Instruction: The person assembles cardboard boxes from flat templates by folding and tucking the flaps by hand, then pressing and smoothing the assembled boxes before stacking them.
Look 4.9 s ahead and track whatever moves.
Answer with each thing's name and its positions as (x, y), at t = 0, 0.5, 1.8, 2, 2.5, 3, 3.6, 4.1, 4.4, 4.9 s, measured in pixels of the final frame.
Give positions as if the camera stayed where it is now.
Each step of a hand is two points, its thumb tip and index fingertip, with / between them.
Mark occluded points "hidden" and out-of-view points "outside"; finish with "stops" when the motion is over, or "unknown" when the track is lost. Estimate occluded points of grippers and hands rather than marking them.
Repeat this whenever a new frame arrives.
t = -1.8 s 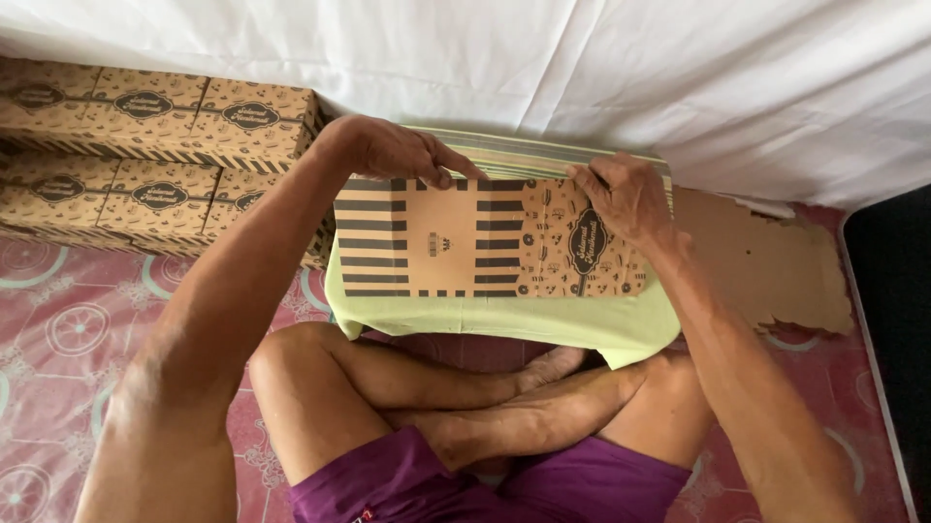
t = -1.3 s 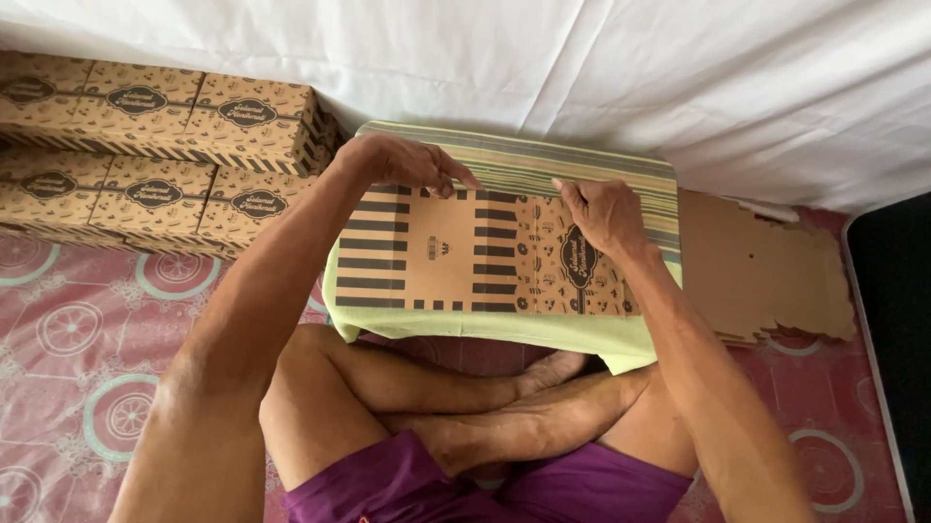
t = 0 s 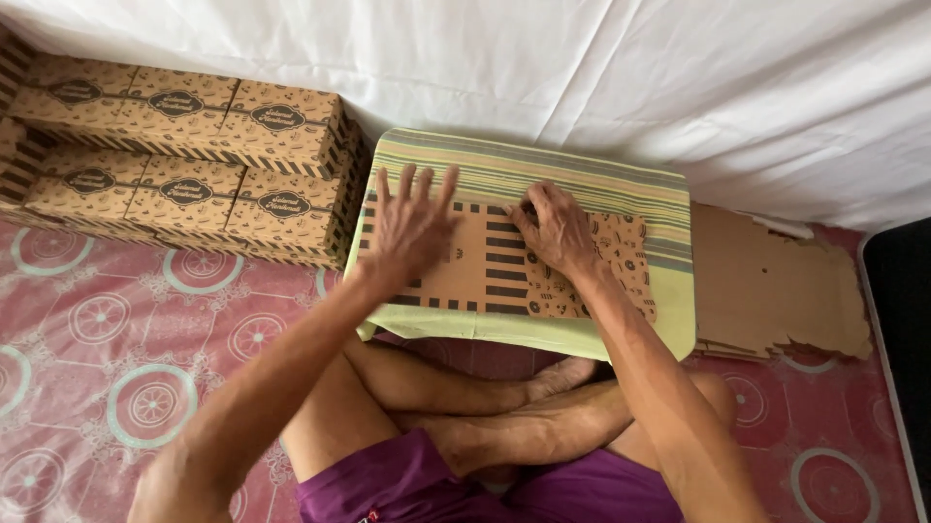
left hand: (459, 214)/(455, 171) (498, 310)/(485, 253) (529, 282)/(517, 241) (548, 302)/(543, 259) (393, 288)/(369, 250) (507, 285)/(505, 245) (465, 250)/(457, 207) (444, 249)/(418, 210) (562, 275)/(559, 232) (605, 243)/(593, 232)
right hand: (510, 203)/(526, 206) (565, 216)/(577, 215) (552, 256)/(561, 226) (556, 258)/(562, 229) (558, 258)/(563, 228) (559, 260)/(565, 227) (604, 265)/(619, 228) (632, 282)/(643, 241) (621, 284)/(618, 242) (621, 288)/(617, 248)

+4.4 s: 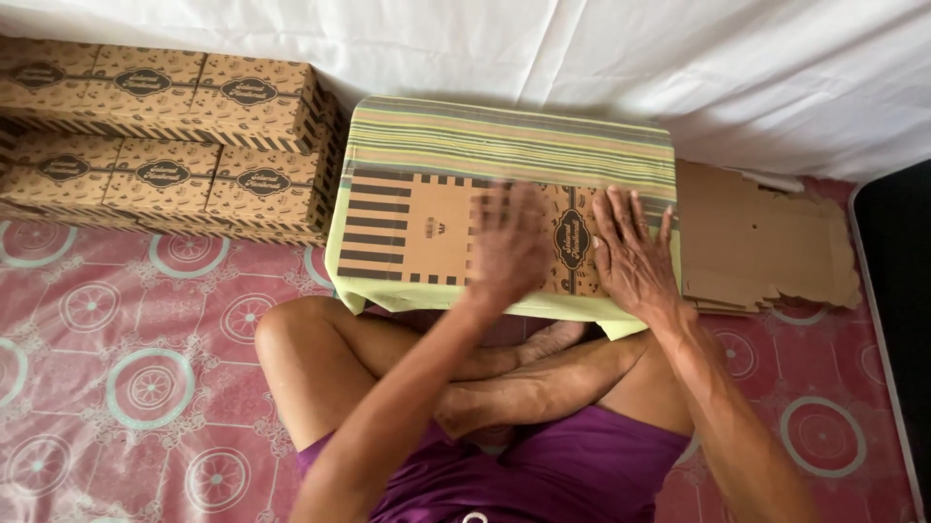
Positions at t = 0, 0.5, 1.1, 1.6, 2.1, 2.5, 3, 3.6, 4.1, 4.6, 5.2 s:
left hand: (540, 235)/(535, 191) (582, 200)/(571, 190) (557, 201)/(548, 189) (466, 185)/(460, 188) (362, 176)/(354, 185) (338, 152)/(327, 162) (582, 287)/(574, 277) (422, 279)/(412, 292) (280, 257)/(274, 278) (538, 232)/(519, 190) (523, 229)/(517, 187)
right hand: (599, 240)/(595, 197) (599, 244)/(593, 204) (573, 269)/(585, 209) (571, 265)/(581, 207) (569, 268)/(583, 209) (570, 268)/(582, 211) (580, 255)/(583, 210) (576, 259)/(582, 208) (575, 259)/(582, 208) (577, 259)/(586, 203) (553, 283)/(558, 242)

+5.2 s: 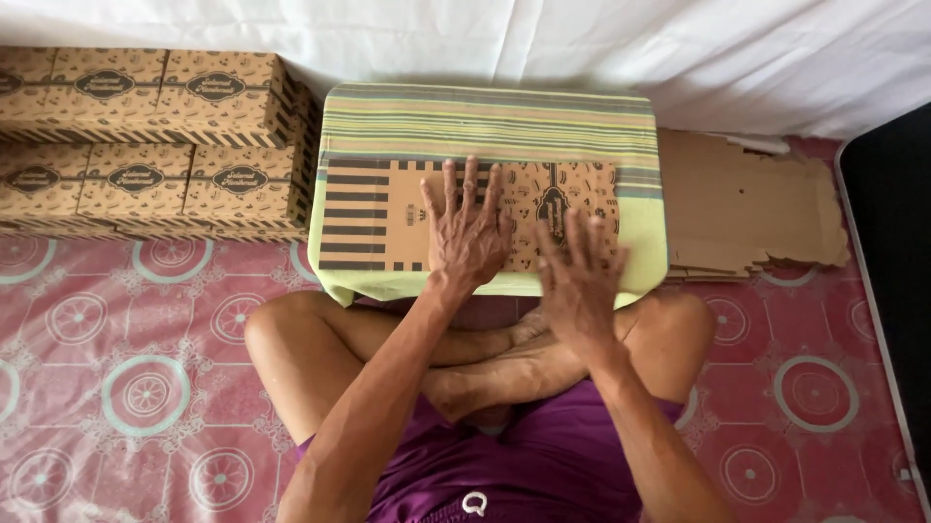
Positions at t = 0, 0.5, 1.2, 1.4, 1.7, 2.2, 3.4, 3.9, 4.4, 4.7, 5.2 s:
left hand: (504, 210)/(495, 168) (505, 209)/(497, 168) (503, 212)/(497, 170) (504, 212)/(497, 170) (505, 212)/(497, 169) (505, 213)/(496, 170) (481, 214)/(470, 167) (372, 193)/(347, 155) (513, 207)/(500, 167) (526, 219)/(513, 182) (517, 309)/(518, 261)
right hand: (538, 261)/(541, 220) (636, 267)/(646, 226) (555, 207)/(570, 163) (576, 202)/(590, 163) (599, 199)/(611, 162) (595, 158)/(606, 159) (519, 210)/(538, 162) (532, 217)/(552, 167) stops

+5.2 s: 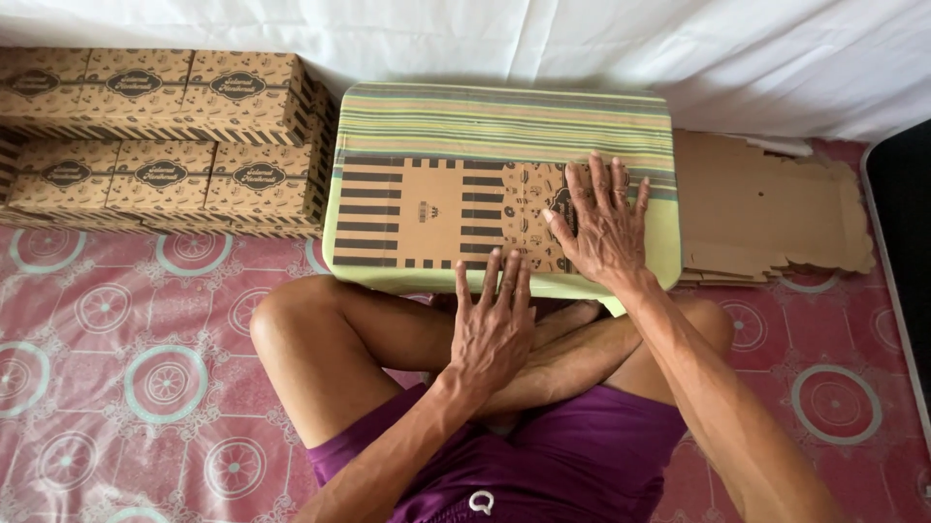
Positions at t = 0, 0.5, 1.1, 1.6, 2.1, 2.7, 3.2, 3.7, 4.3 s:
left hand: (527, 310)/(529, 261) (534, 234)/(527, 198) (543, 205)/(532, 162) (540, 205)/(531, 160) (546, 201)/(529, 163) (455, 195)/(441, 152) (402, 224)/(390, 184) (397, 301)/(391, 256) (456, 191)/(449, 153)
right hand: (552, 216)/(572, 165) (550, 214)/(573, 165) (558, 218)/(570, 172) (550, 313)/(569, 261) (555, 199)/(567, 161) (518, 242)/(519, 178) stops

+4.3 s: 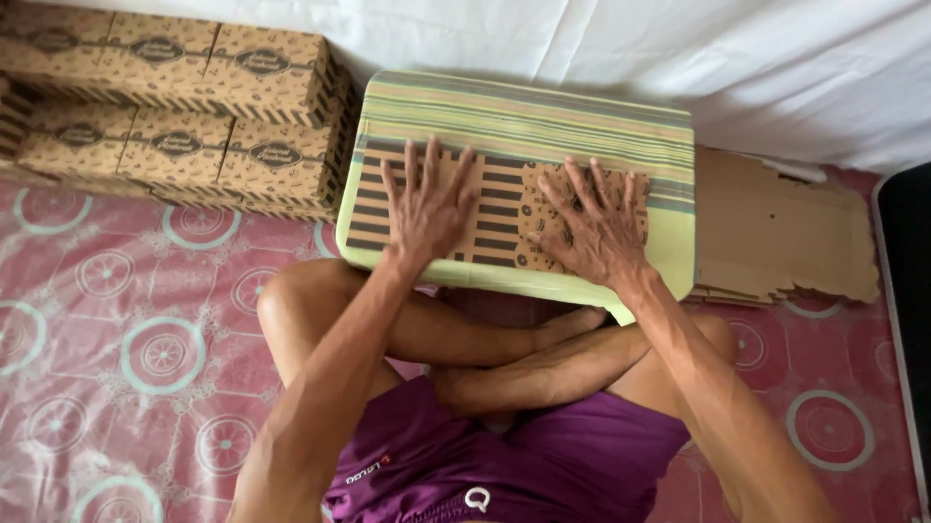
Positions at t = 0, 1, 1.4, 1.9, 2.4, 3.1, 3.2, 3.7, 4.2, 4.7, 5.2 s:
left hand: (473, 186)/(468, 147) (475, 151)/(462, 118) (390, 139)/(376, 107) (459, 168)/(451, 131) (518, 206)/(513, 168) (433, 224)/(415, 183) (479, 240)/(466, 194) (526, 250)/(525, 204) (386, 224)/(372, 188) (528, 204)/(526, 163) (529, 203)/(525, 163)
right hand: (534, 238)/(541, 177) (537, 238)/(541, 181) (534, 244)/(542, 185) (537, 235)/(541, 180) (546, 219)/(539, 178) (548, 220)/(543, 176) (548, 217)/(546, 172) (565, 208)/(559, 174) (566, 207)/(561, 174) (550, 207)/(551, 165) (574, 221)/(587, 173)

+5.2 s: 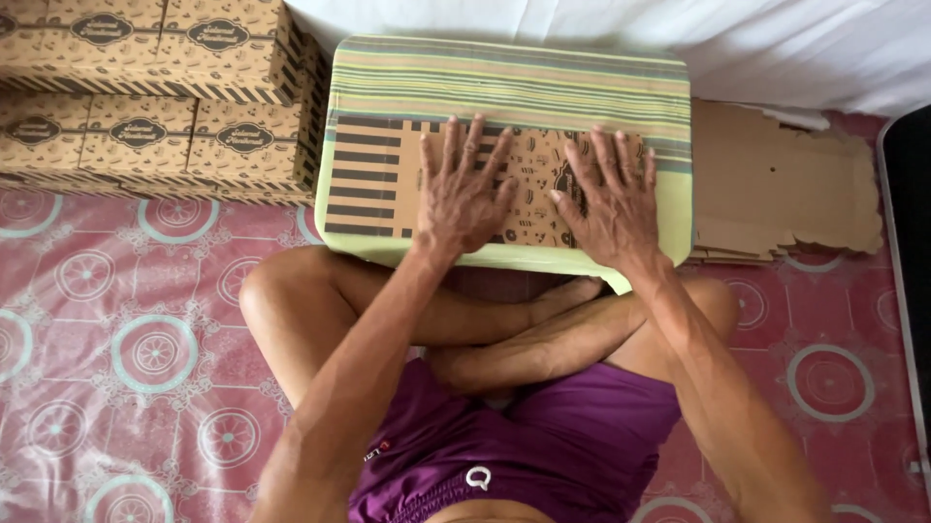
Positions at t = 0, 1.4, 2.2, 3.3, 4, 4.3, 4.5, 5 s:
left hand: (512, 176)/(506, 133) (408, 175)/(401, 127) stops
right hand: (560, 193)/(572, 140) (468, 182)/(495, 130) (450, 266)/(498, 201) (464, 273)/(508, 207) (534, 174)/(565, 118) (520, 185)/(552, 131) (459, 193)/(484, 135) (449, 192)/(454, 151)

